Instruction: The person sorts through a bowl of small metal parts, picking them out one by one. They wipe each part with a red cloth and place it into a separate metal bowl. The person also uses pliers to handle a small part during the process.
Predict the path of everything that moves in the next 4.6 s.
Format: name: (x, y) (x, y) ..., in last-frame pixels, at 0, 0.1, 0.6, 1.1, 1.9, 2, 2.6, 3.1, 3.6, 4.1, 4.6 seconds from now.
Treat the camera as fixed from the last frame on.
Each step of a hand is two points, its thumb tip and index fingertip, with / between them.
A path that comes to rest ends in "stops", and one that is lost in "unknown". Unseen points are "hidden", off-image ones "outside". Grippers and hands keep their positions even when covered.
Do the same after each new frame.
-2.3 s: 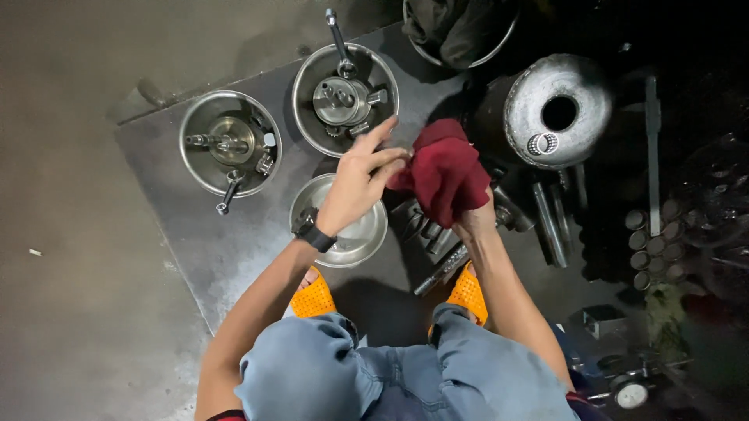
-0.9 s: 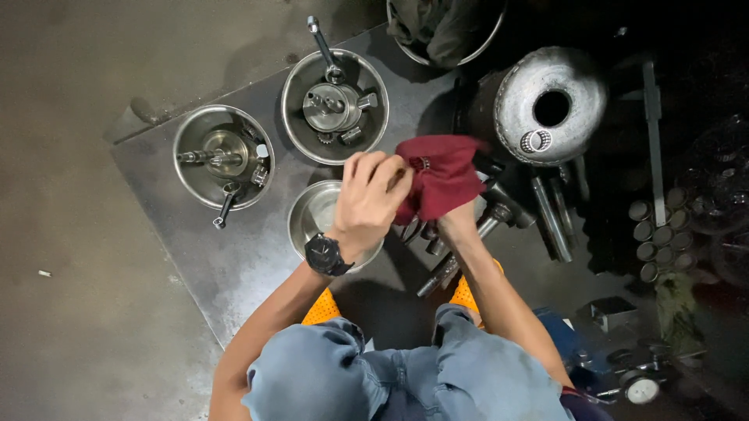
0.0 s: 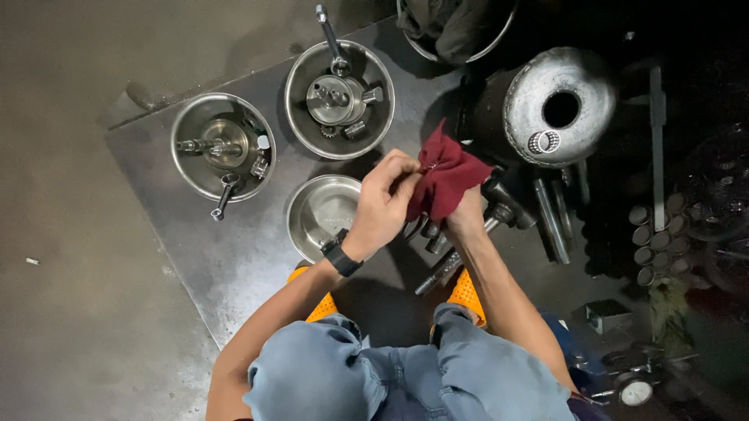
red cloth: (446, 174) (448, 170) (442, 167) (440, 179) (446, 174) (438, 174) (462, 144) (438, 134) outside outside hidden
small metal needle bearing cage: (424, 168) (424, 167) (428, 160) (433, 162) (402, 147) (400, 146) (377, 135) (399, 148) (192, 226) (183, 257) (268, 248)
left hand: (418, 170)/(425, 176) (421, 174)/(427, 180) (420, 168)/(418, 171) (400, 158)/(395, 143) (414, 164)/(411, 177) (409, 160)/(407, 180) (376, 118)/(377, 122) (373, 153)/(383, 147) (192, 223)/(212, 218) (186, 264)/(181, 248) (266, 251)/(275, 248)
right hand: (445, 158)/(437, 166) (448, 160)/(440, 170) (438, 157)/(431, 169) (450, 158)/(444, 174) (432, 180)/(441, 181) (429, 181)/(437, 181) (458, 164)/(458, 157) (433, 141)/(449, 121) outside (461, 10)/outside unknown

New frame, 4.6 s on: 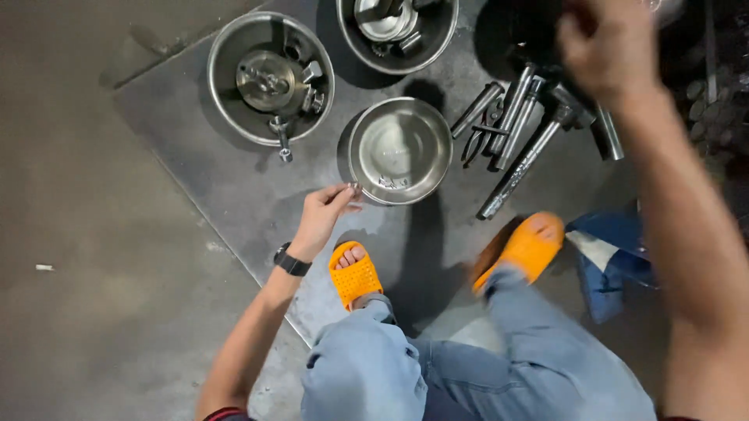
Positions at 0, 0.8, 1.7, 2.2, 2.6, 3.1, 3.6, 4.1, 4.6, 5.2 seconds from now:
small metal needle bearing cage: (355, 188) (377, 175) (384, 175) (368, 175) (374, 176) (383, 176) (359, 180) (364, 176) (369, 176) (375, 173)
left hand: (355, 190)/(359, 188) (382, 184)/(380, 175) (383, 188)/(385, 178) (370, 183)/(371, 175) (376, 185)/(376, 175) (382, 188)/(385, 179) (363, 187)/(362, 180) (369, 183)/(367, 175) (374, 185)/(371, 178) (380, 185)/(377, 177)

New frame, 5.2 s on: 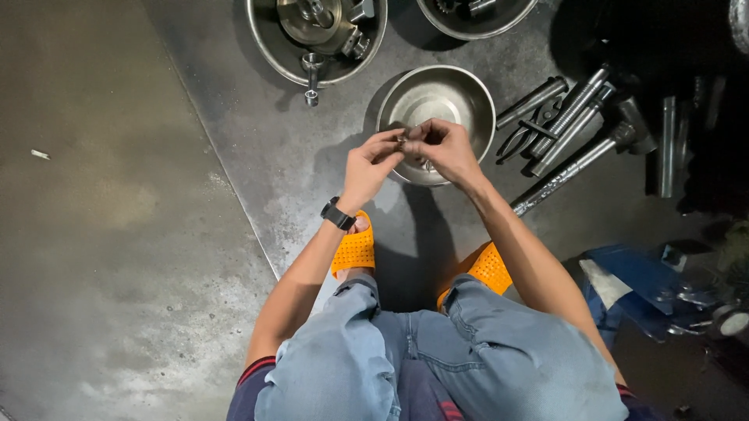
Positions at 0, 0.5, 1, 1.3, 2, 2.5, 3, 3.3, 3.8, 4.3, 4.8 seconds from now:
small metal needle bearing cage: (400, 140) (384, 136) (390, 139) (398, 143) (419, 146) (413, 144) (409, 149) (416, 150) (417, 141) stops
metal pliers: (527, 132) (527, 132) (527, 132) (527, 132) (527, 132) (527, 132) (556, 141) (674, 171) (533, 151) (447, 158) (444, 158)
left hand: (402, 154)/(401, 145) (387, 144)/(387, 136) (394, 151)/(392, 141) (398, 155)/(402, 146) (417, 159)/(420, 151) (415, 157)/(416, 150) (411, 161)/(412, 151) (416, 162)/(417, 157) (415, 146)/(417, 141) (403, 136)/(411, 132) (409, 139)/(415, 144)
right hand: (402, 148)/(411, 137) (407, 159)/(411, 151) (408, 144)/(407, 136) (401, 149)/(405, 137) (417, 152)/(427, 141) (553, 129)/(566, 124) (548, 146)/(558, 149) (653, 191)/(675, 196) (547, 143)/(513, 148) (442, 168)/(455, 169) (439, 167)/(449, 161)

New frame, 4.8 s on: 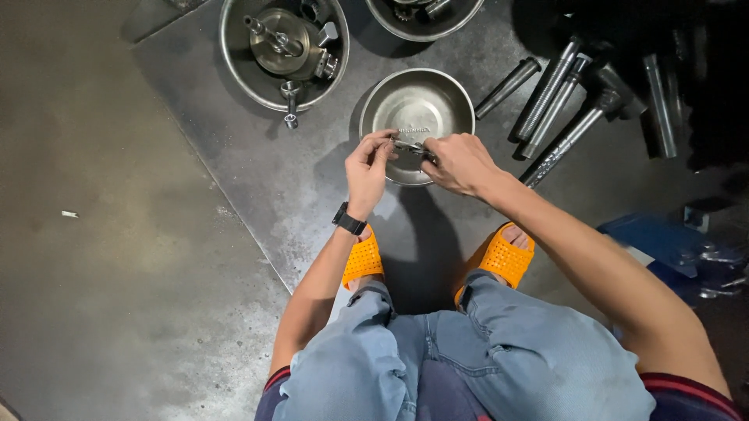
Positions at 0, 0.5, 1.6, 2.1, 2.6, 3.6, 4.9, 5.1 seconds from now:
small metal needle bearing cage: (392, 140) (389, 139) (386, 141) (377, 142) (382, 140) (394, 141) (397, 143) (403, 144)
metal pliers: (427, 153) (424, 153) (421, 155) (445, 218) stops
left hand: (389, 140)/(395, 145) (387, 139)/(393, 147) (387, 139)/(389, 152) (375, 137)/(378, 140) (392, 147)/(389, 143) (394, 154)/(395, 143) (395, 154)/(396, 144) (400, 157)/(402, 146)
right hand: (425, 163)/(434, 156) (427, 163)/(437, 163) (428, 165)/(432, 158) (459, 234)/(451, 219) (419, 170)/(429, 159) (402, 152)/(402, 135) (404, 149)/(405, 139) (401, 152)/(409, 140)

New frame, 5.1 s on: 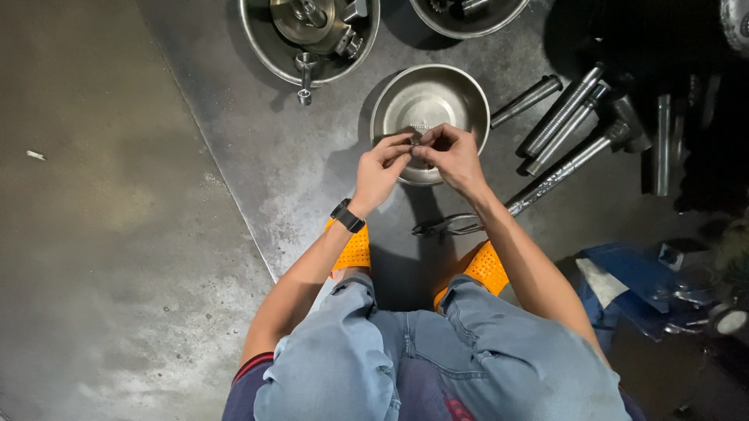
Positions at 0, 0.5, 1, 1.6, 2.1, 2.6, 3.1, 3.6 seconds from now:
small metal needle bearing cage: (414, 143) (401, 138) (410, 142) (399, 141) (398, 142) (408, 144) (410, 147) (401, 138)
left hand: (409, 155)/(413, 145) (407, 149)/(404, 142) (405, 156)/(411, 145) (404, 149)/(402, 143) (402, 152)/(400, 143) (409, 156)/(408, 146) (413, 158)/(413, 152) (396, 139)/(406, 136)
right hand: (411, 150)/(421, 139) (432, 163)/(437, 157) (415, 149)/(419, 139) (421, 169)/(426, 158) (420, 167)/(426, 155) (411, 153)/(416, 141) (416, 154)/(428, 147) (447, 243)/(453, 237)

